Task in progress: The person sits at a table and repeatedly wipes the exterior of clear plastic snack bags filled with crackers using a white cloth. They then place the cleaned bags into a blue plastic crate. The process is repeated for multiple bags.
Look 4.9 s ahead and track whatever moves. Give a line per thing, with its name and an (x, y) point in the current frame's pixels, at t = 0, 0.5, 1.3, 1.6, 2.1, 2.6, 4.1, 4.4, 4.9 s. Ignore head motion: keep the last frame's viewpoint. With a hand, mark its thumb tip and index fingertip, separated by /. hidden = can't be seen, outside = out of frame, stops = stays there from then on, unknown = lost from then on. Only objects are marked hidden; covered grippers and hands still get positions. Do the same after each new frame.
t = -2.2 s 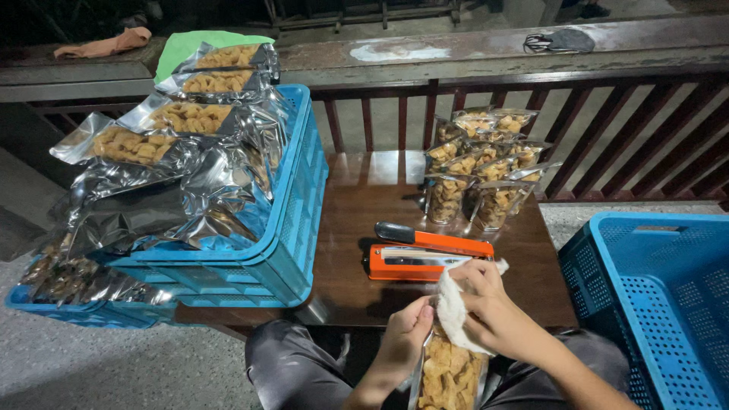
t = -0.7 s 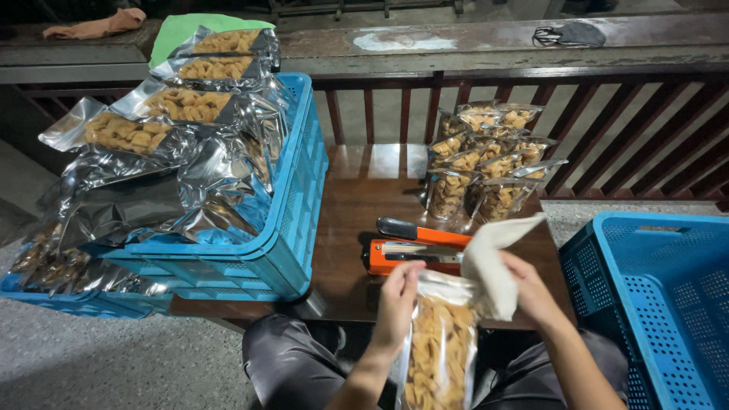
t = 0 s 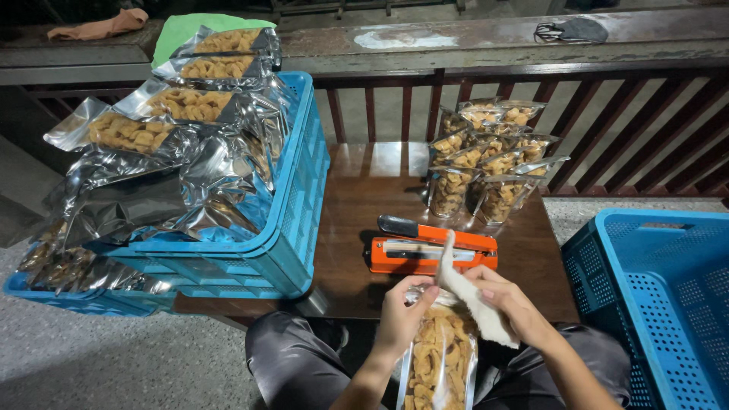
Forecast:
white cloth: (473, 298) (442, 290) (443, 265) (490, 335) (474, 320) (474, 322) (452, 327) (455, 326) (462, 330)
clear and foil cracker bag: (440, 355) (441, 358) (449, 357) (443, 345) (441, 354) (425, 332) (411, 323) (419, 340) (414, 320)
left hand: (435, 289)/(436, 285) (431, 294)/(437, 285) (432, 285)/(445, 287) (422, 278)/(435, 288) (428, 277)/(441, 278) (411, 261)/(429, 264) (398, 253)/(410, 258) (423, 256)/(424, 261) (396, 249)/(407, 261)
right hand: (486, 295)/(463, 298) (444, 326)/(451, 290) (458, 310)/(439, 293) (475, 293)/(474, 284) (445, 290)/(428, 281) (471, 282)/(461, 268) (457, 277)/(466, 268) (437, 279)/(445, 266) (469, 280)/(471, 268)

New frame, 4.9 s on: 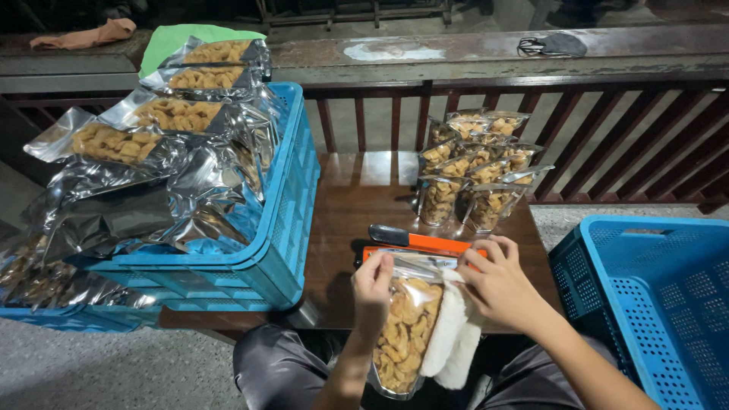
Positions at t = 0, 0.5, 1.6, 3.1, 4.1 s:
white cloth: (453, 336) (458, 264) (424, 276) (423, 300) (425, 311)
clear and foil cracker bag: (406, 327) (409, 319) (405, 267) (384, 261) (383, 262)
left hand: (387, 257)/(398, 268) (366, 247)/(380, 253) (370, 276)/(424, 255) (343, 267)/(378, 242) (334, 261)/(375, 234)
right hand: (459, 286)/(461, 274) (484, 262)/(472, 239) (405, 315)/(391, 276) (395, 349)/(408, 288) (407, 330)/(441, 280)

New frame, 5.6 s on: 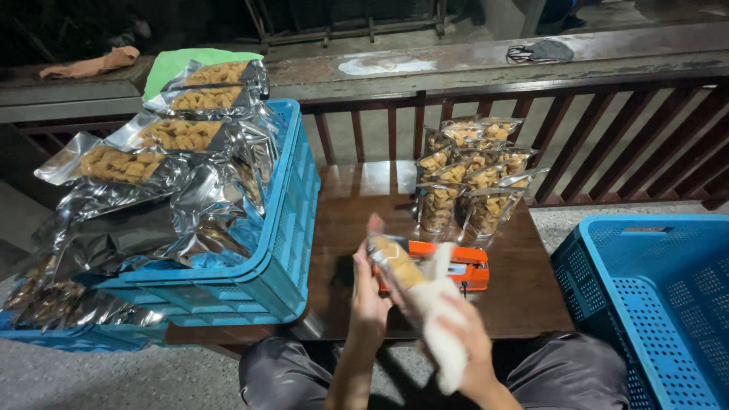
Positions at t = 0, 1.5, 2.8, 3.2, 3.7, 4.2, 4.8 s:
white cloth: (442, 319) (417, 277) (492, 384) (498, 351) (556, 331) (568, 315) (552, 332)
clear and foil cracker bag: (401, 273) (409, 268) (467, 323) (494, 290) (490, 216) (466, 214) (453, 219)
left hand: (353, 266)/(372, 244) (389, 274)/(417, 254) (468, 292)/(468, 267) (491, 303)/(471, 272) (488, 229)/(466, 207) (473, 214)/(464, 202) (386, 203)/(360, 175)
right hand: (422, 345)/(435, 313) (406, 298)/(431, 246) (470, 348)/(474, 302) (488, 308)/(504, 283) (591, 308)/(569, 292) (635, 316)/(589, 291) (581, 295)/(549, 289)

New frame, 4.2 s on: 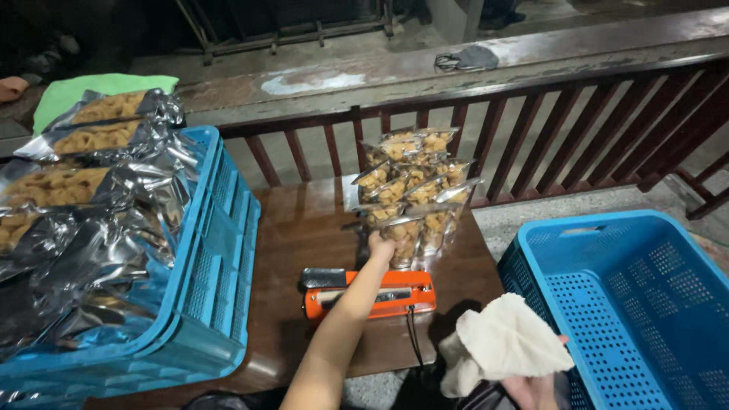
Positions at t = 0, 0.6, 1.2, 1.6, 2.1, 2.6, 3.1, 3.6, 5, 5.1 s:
white cloth: (503, 342) (491, 359) (369, 356) (250, 338) (218, 367) (388, 319) (427, 366) (378, 372) (352, 368) (359, 358)
clear and foil cracker bag: (401, 239) (387, 250) stops
clear and foil cracker bag: (51, 186) (51, 186) (24, 195) (23, 197) (264, 305) (349, 369) outside outside outside outside
left hand: (409, 237)/(400, 225) (306, 246)/(274, 218) (104, 193)/(71, 179) outside (261, 402)/(260, 379) (298, 294)/(309, 287) (341, 361)/(357, 360) (354, 384)/(360, 367) (329, 363)/(353, 373) (312, 359)/(343, 369)
right hand: (564, 336)/(521, 314) (514, 319)/(486, 313) (390, 357)/(402, 358) (264, 292)/(257, 282) (293, 303)/(285, 283) (389, 341)/(379, 314) (431, 364)/(419, 367) (393, 406)/(386, 380) (377, 397)/(351, 378) (381, 384)/(362, 363)

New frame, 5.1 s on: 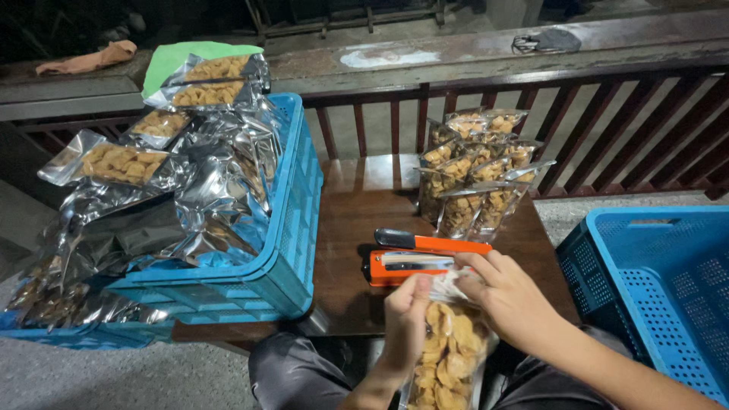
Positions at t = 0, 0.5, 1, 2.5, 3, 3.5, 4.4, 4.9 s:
white cloth: (458, 282) (500, 290) (447, 318) (499, 303) (476, 297) (440, 275) (450, 246) (463, 292)
clear and foil cracker bag: (449, 353) (427, 312) (407, 350) (438, 330) (434, 306) (424, 294) (438, 294) (421, 253)
left hand: (420, 277)/(444, 290) (418, 265)/(421, 261) (415, 270)/(423, 254) (400, 252)/(417, 259) (397, 226)/(404, 228) (398, 269)/(423, 243) (421, 281)/(428, 250) (394, 261)/(413, 249)
right hand: (478, 305)/(461, 286) (493, 264)/(486, 251) (444, 282)/(435, 260) (507, 272)/(497, 256) (446, 333)/(453, 288) (436, 316)/(427, 280) (442, 275)/(451, 245) (428, 332)/(446, 293)

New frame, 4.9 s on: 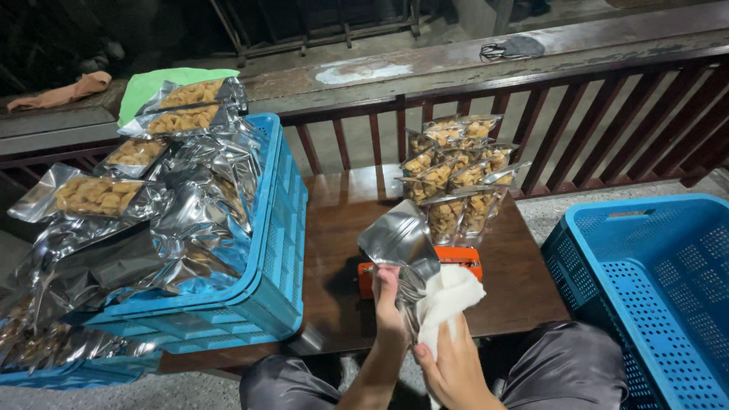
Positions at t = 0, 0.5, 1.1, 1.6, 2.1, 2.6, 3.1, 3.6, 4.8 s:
white cloth: (448, 298) (421, 244) (419, 331) (433, 240) (581, 227) (550, 215) (532, 236) (493, 250) (323, 267)
clear and foil cracker bag: (404, 262) (406, 284) (368, 266) (400, 261) (531, 214) (498, 214) (506, 212) stops
clear and foil cracker bag: (100, 264) (100, 264) (100, 264) (100, 264) (100, 264) (100, 264) (100, 264) (100, 264) (213, 257)
left hand: (379, 273)/(398, 259) (399, 304)/(395, 256) (333, 272)/(355, 255) (438, 285)/(417, 251) (437, 274)/(421, 231) (359, 276)/(354, 257) (382, 270)/(383, 257) (339, 255)/(341, 245) (137, 349)/(149, 306)
right hand: (415, 342)/(431, 301) (424, 275)/(422, 241) (419, 309)/(416, 294) (426, 268)/(424, 245) (568, 191)/(558, 178) (517, 202)/(515, 183) (521, 200)/(554, 189) (492, 229)/(491, 228) (330, 221)/(306, 219)

